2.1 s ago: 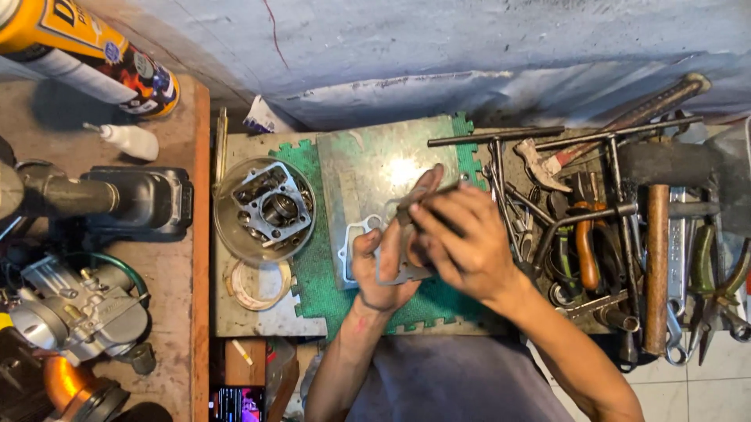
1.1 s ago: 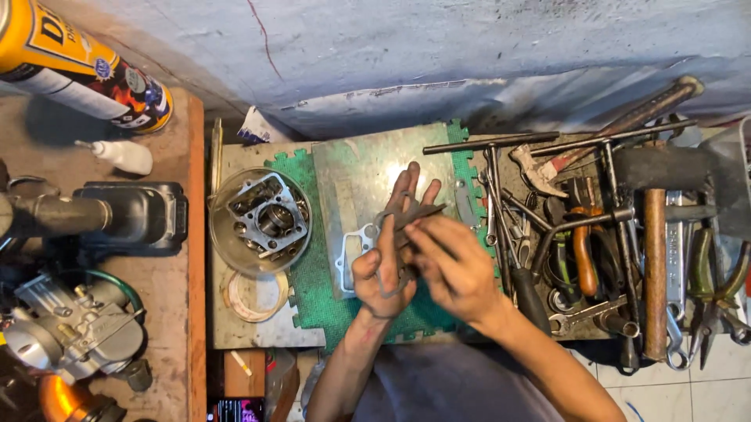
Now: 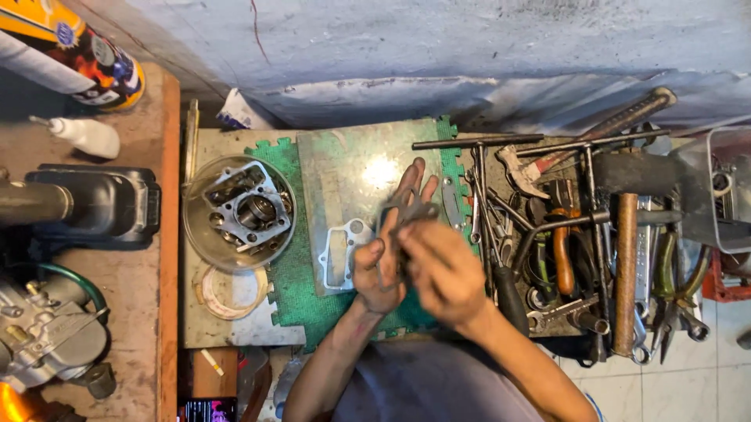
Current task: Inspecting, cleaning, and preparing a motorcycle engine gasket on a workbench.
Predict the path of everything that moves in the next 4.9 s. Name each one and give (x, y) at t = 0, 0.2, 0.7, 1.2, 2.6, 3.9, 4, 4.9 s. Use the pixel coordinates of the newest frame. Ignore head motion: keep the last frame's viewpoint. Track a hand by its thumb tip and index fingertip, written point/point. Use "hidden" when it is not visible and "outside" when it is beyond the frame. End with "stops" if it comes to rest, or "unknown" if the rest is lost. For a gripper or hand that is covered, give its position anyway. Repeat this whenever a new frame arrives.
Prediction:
dark grey metal gasket: (401, 238) (398, 241) (386, 242) (392, 240) (395, 244) (387, 248) (384, 247) (393, 246)
thin dark scraper blade: (415, 217) (422, 208) (407, 221) (409, 232) (407, 212) (391, 234) (400, 223) (410, 208)
left hand: (377, 247)/(413, 172) (374, 251)/(413, 175) (354, 240)/(410, 178) (366, 226)/(431, 195) (381, 274)/(390, 177) (350, 268)/(392, 175) (344, 257)/(398, 179) (386, 282)/(386, 177)
right hand: (428, 244)/(417, 223) (426, 232)/(420, 211) (417, 245)/(406, 221) (425, 261)/(411, 239) (415, 243)/(407, 223) (405, 256)/(393, 239) (403, 265)/(389, 245) (414, 232)/(406, 207)

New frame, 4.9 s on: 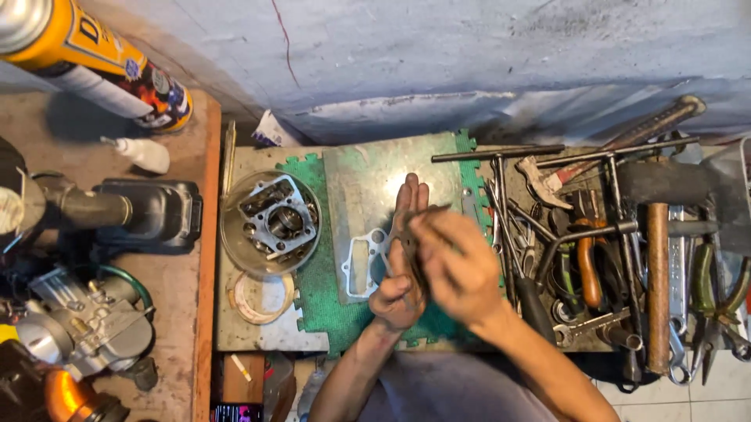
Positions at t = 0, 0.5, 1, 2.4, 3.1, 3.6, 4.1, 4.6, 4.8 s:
dark grey metal gasket: (410, 249) (398, 248) (391, 239) (394, 226) (402, 234) (399, 228) (391, 233) (398, 226) (408, 227)
thin dark scraper blade: (427, 213) (433, 209) (428, 217) (427, 242) (431, 249) (435, 243) (408, 254) (422, 244) (421, 242)
left hand: (402, 280)/(405, 186) (389, 259)/(384, 181) (344, 286)/(368, 176) (363, 231)/(401, 167) (369, 232)/(412, 174) (340, 233)/(377, 171) (369, 283)/(370, 223) (358, 255)/(375, 192) (367, 250)/(393, 194)
right hand: (431, 236)/(422, 213) (435, 233)/(427, 212) (430, 231)/(432, 220) (422, 273)/(420, 259) (438, 273)/(428, 258) (429, 282)/(423, 272) (412, 286)/(406, 276) (420, 279)/(413, 264) (418, 278)/(411, 260)

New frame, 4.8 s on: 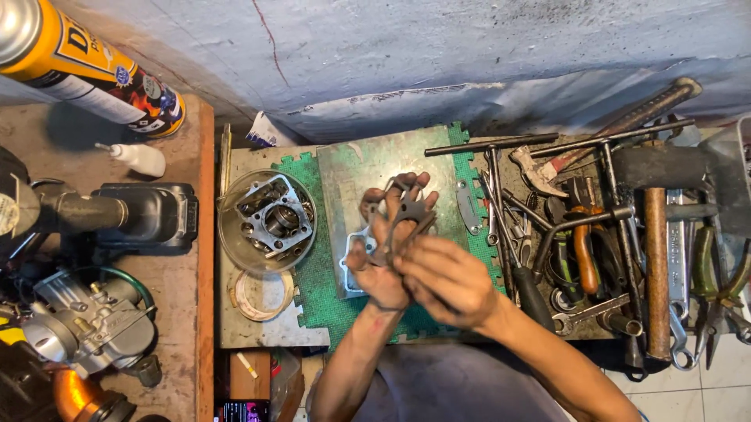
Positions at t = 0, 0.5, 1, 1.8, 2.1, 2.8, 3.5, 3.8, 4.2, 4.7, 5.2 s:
dark grey metal gasket: (399, 220) (413, 218) (413, 238) (416, 242) (414, 241) (409, 232) (411, 237) (415, 239) (413, 239) (388, 236) (413, 253)
thin dark scraper blade: (414, 236) (411, 224) (440, 196) (435, 210) (437, 202) (427, 211) (430, 208) (438, 204) (446, 204) (442, 226) (449, 217)
left hand: (358, 244)/(384, 189) (368, 227)/(403, 182) (375, 234)/(414, 167) (395, 261)/(419, 176) (388, 269)/(421, 187) (361, 237)/(408, 171) (366, 244)/(406, 173) (374, 249)/(395, 176) (361, 224)/(400, 173) (334, 217)/(374, 164) (398, 264)/(427, 203)
right hand: (413, 271)/(404, 254) (407, 275)/(402, 259) (430, 239)/(423, 220) (427, 253)/(418, 239) (427, 242)/(420, 230) (429, 243)/(424, 223) (423, 256)/(414, 239) (427, 250)/(422, 233) (444, 231)/(441, 215) (446, 237)/(448, 223) (439, 230)/(445, 205)

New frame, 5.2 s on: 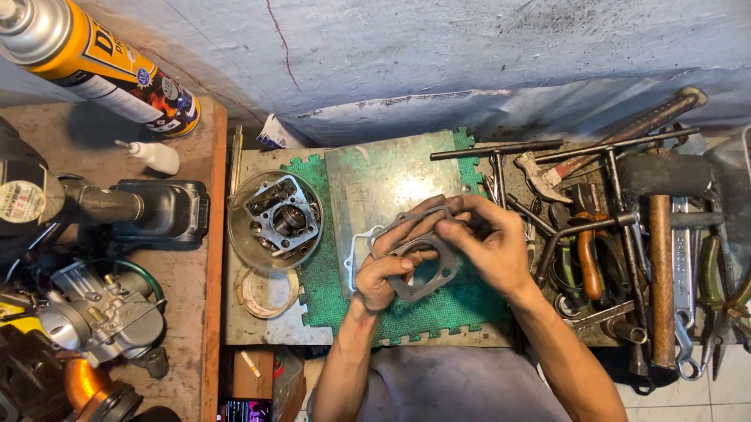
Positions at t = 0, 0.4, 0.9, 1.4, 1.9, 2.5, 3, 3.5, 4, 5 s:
dark grey metal gasket: (417, 252) (394, 237) (406, 228) (403, 228) (405, 229) (408, 229) (407, 229) (404, 228) (404, 227) (406, 219)
thin dark scraper blade: (452, 218) (435, 221) (444, 228) (431, 235) (432, 232) (446, 225) (447, 221) (429, 226) (437, 216) (454, 216)
left hand: (402, 262)/(431, 203) (395, 235)/(394, 199) (422, 225)/(411, 191) (430, 239)/(430, 199) (432, 244)/(430, 200) (433, 242)/(430, 200) (433, 243)/(430, 201) (425, 245)/(429, 200) (427, 245)/(429, 197) (415, 242)/(411, 185)
right hand: (442, 231)/(448, 206) (445, 241)/(442, 214) (447, 239)/(448, 226) (449, 249)/(436, 226) (450, 252)/(433, 228) (454, 247)/(440, 228) (456, 244)/(445, 225) (447, 249)/(433, 226) (447, 243)/(436, 221) (463, 233)/(458, 214)

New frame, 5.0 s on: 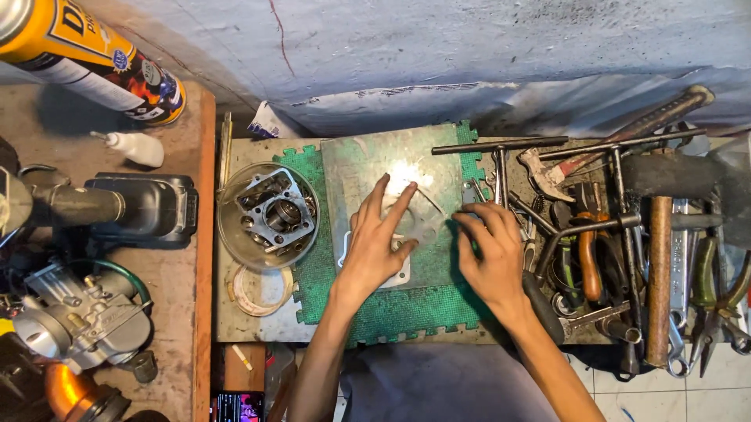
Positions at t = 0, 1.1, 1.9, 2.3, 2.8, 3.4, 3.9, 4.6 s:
dark grey metal gasket: (406, 220) (430, 236) (449, 216) (444, 217) (437, 249) (458, 245) (450, 248) (428, 240)
shiny silver gasket: (378, 260) (378, 260) (378, 260) (376, 247) (431, 253) (453, 247) (452, 251) (431, 243)
left hand: (414, 243)/(412, 186) (385, 237)/(386, 212) (384, 295)/(351, 233) (354, 275)/(337, 231) (399, 223)/(407, 207) (411, 244)/(424, 208) (405, 252)/(422, 227) (382, 240)/(392, 219)
right hand: (464, 235)/(460, 216) (482, 248)/(485, 238) (492, 229)/(503, 203) (490, 231)/(491, 207) (481, 230)/(483, 217) (503, 222)/(508, 208) (499, 230)/(522, 202) (497, 234)/(491, 215)

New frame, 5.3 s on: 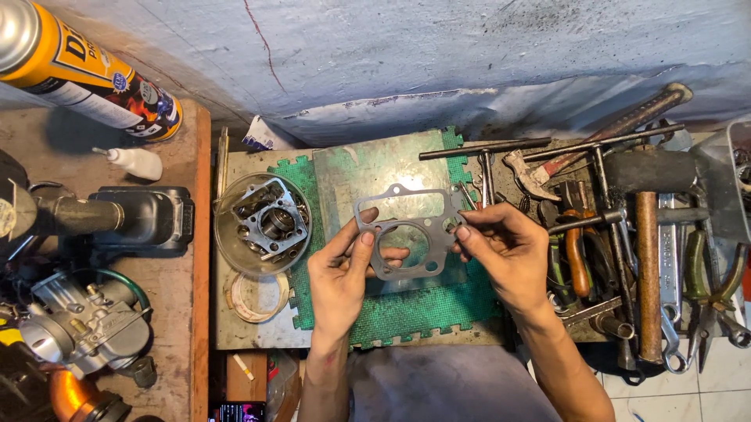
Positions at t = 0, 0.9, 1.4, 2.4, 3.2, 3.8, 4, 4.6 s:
dark grey metal gasket: (408, 234) (419, 236) (422, 241) (428, 251) (414, 245) (409, 246) (402, 243) (420, 245)
shiny silver gasket: (408, 234) (419, 236) (422, 241) (428, 251) (414, 245) (409, 246) (402, 243) (420, 245)
left hand: (371, 237)/(375, 211) (390, 243)/(395, 219) (402, 252)/(402, 223) (397, 267)/(409, 267) (398, 242)/(384, 249) (396, 237)/(384, 240) (388, 233)/(378, 235) (410, 239)/(399, 241)
right hand: (464, 231)/(463, 218) (461, 229)/(461, 216) (461, 210)/(465, 198) (458, 210)/(459, 194) (424, 244)/(429, 211) (424, 235)/(425, 200) (436, 231)/(431, 199) (430, 229)/(450, 201)

